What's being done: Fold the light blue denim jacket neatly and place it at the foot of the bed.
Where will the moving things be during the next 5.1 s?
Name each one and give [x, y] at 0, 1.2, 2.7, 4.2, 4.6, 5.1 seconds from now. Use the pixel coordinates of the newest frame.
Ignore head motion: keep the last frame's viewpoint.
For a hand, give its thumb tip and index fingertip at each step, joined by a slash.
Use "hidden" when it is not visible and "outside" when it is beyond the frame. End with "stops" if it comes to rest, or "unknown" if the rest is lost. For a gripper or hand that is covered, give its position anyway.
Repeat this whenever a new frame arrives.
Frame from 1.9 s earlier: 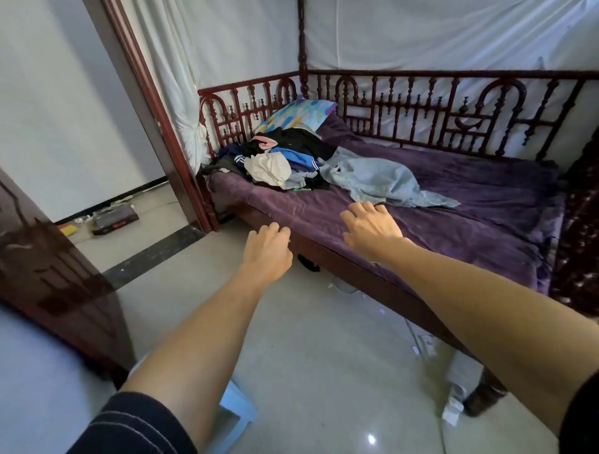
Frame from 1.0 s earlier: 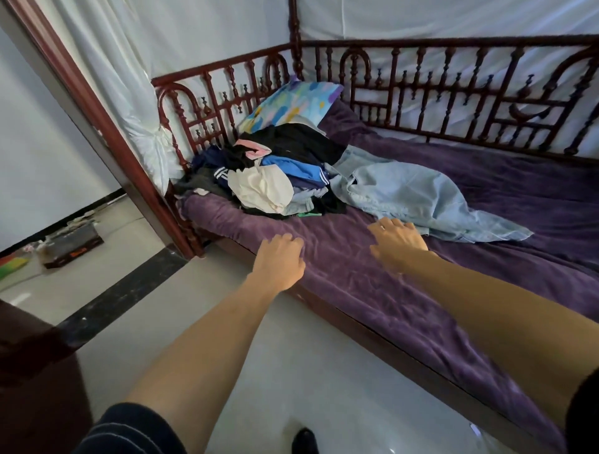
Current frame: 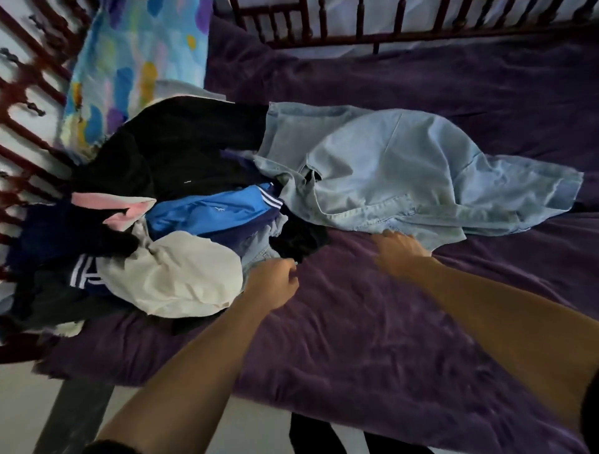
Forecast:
light blue denim jacket: [398, 175] [374, 209] [294, 266] [391, 274] [383, 283] [406, 315]
left hand: [295, 276]/[294, 269] [314, 280]/[300, 272] outside [486, 352]/[488, 342] [475, 278]/[476, 278] [518, 310]/[524, 309]
right hand: [373, 252]/[375, 241] [356, 299]/[365, 289] unknown

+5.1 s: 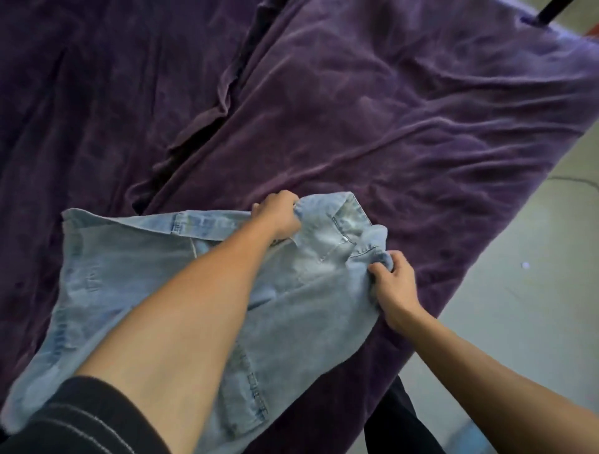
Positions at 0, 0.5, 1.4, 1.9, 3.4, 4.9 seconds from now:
light blue denim jacket: [253, 314] [286, 234] [231, 259] [265, 263] [297, 277] [294, 268]
left hand: [294, 218]/[299, 206] [246, 156]/[237, 144] [63, 271]/[55, 279] [115, 332]/[109, 334] outside [280, 267]/[269, 249]
right hand: [373, 267]/[373, 265] [424, 151]/[430, 125] [230, 136]/[206, 123] [334, 224]/[311, 214] [400, 292]/[383, 270] [333, 131]/[343, 135]

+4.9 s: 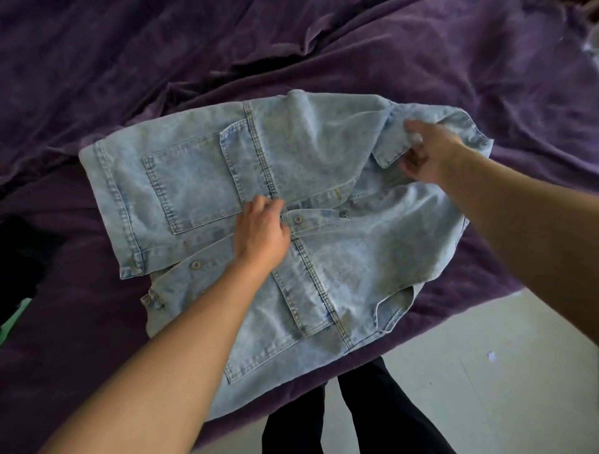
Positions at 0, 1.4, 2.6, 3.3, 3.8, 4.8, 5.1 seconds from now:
light blue denim jacket: [295, 229] [328, 216] [321, 207] [300, 214] [309, 227] [275, 154] [283, 163]
left hand: [282, 221]/[281, 201] [421, 119]/[445, 104] [295, 222]/[282, 213] [280, 375]/[266, 326] [264, 378]/[251, 363] [168, 147]/[161, 131] [221, 190]/[213, 165]
right hand: [398, 121]/[405, 130] [444, 184]/[450, 155] [389, 206]/[386, 187] [396, 305]/[392, 245] [457, 287]/[441, 268] [345, 93]/[347, 60] [343, 135]/[348, 113]

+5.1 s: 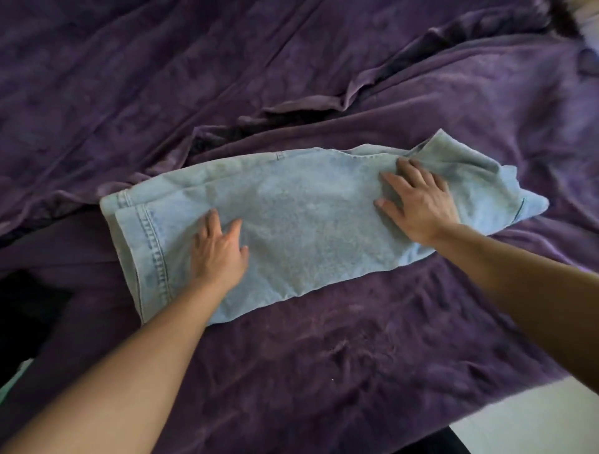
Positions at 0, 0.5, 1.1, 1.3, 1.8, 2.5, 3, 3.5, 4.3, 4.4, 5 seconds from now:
light blue denim jacket: [314, 223] [292, 225] [272, 224] [267, 225] [264, 222] [248, 231] [194, 251] [214, 247] [282, 223] [335, 208] [596, 184]
left hand: [244, 246]/[236, 218] [388, 244]/[398, 223] [256, 234]/[269, 231] [231, 250]/[234, 247] [273, 257]/[262, 244] [246, 293]/[256, 281] [48, 328]/[54, 314] [173, 257]/[148, 236] [232, 223]/[198, 218] [307, 206]/[268, 199] outside/[588, 183]
right hand: [381, 200]/[387, 174] [485, 204]/[480, 207] [369, 235]/[362, 200] [347, 281]/[326, 256] [356, 213]/[389, 197] [279, 232]/[305, 207] [169, 280]/[156, 260] [207, 258]/[214, 223] [327, 225]/[351, 188] [400, 210]/[425, 172] outside

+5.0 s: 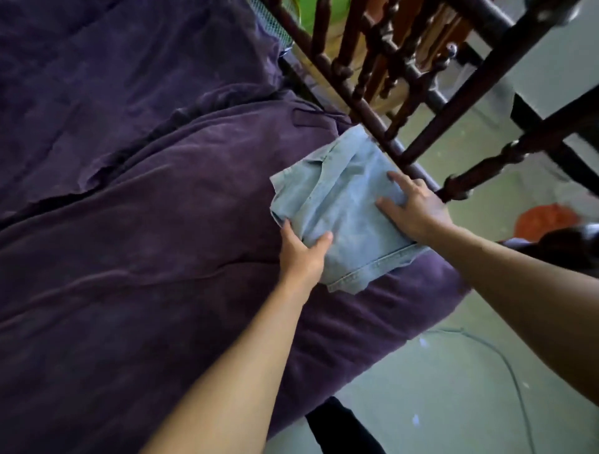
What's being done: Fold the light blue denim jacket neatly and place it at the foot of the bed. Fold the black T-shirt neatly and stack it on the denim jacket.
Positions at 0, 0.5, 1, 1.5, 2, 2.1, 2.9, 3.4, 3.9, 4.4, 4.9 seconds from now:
light blue denim jacket: [348, 208] [344, 217] [349, 224] stops
left hand: [329, 232]/[288, 218] [330, 255]/[326, 229] [174, 401]/[174, 382] outside unknown
right hand: [377, 200]/[390, 175] [362, 235]/[368, 206] [276, 319]/[281, 302] outside outside outside unknown

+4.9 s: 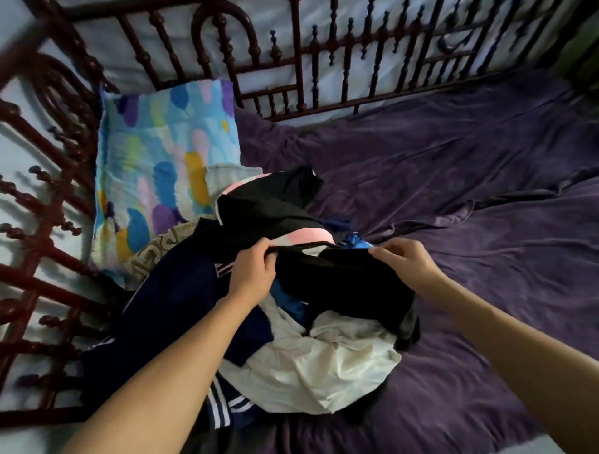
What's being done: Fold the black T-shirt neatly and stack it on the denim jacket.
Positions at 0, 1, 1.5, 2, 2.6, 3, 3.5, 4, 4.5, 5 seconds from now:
black T-shirt: [342, 281] [476, 232] [575, 259] [594, 284] outside outside outside [585, 301] [568, 271] [566, 270]
left hand: [273, 252]/[274, 252] outside outside [567, 121]/[566, 123] outside outside outside/[591, 202] [507, 260]/[496, 238] [486, 224]/[474, 215] outside

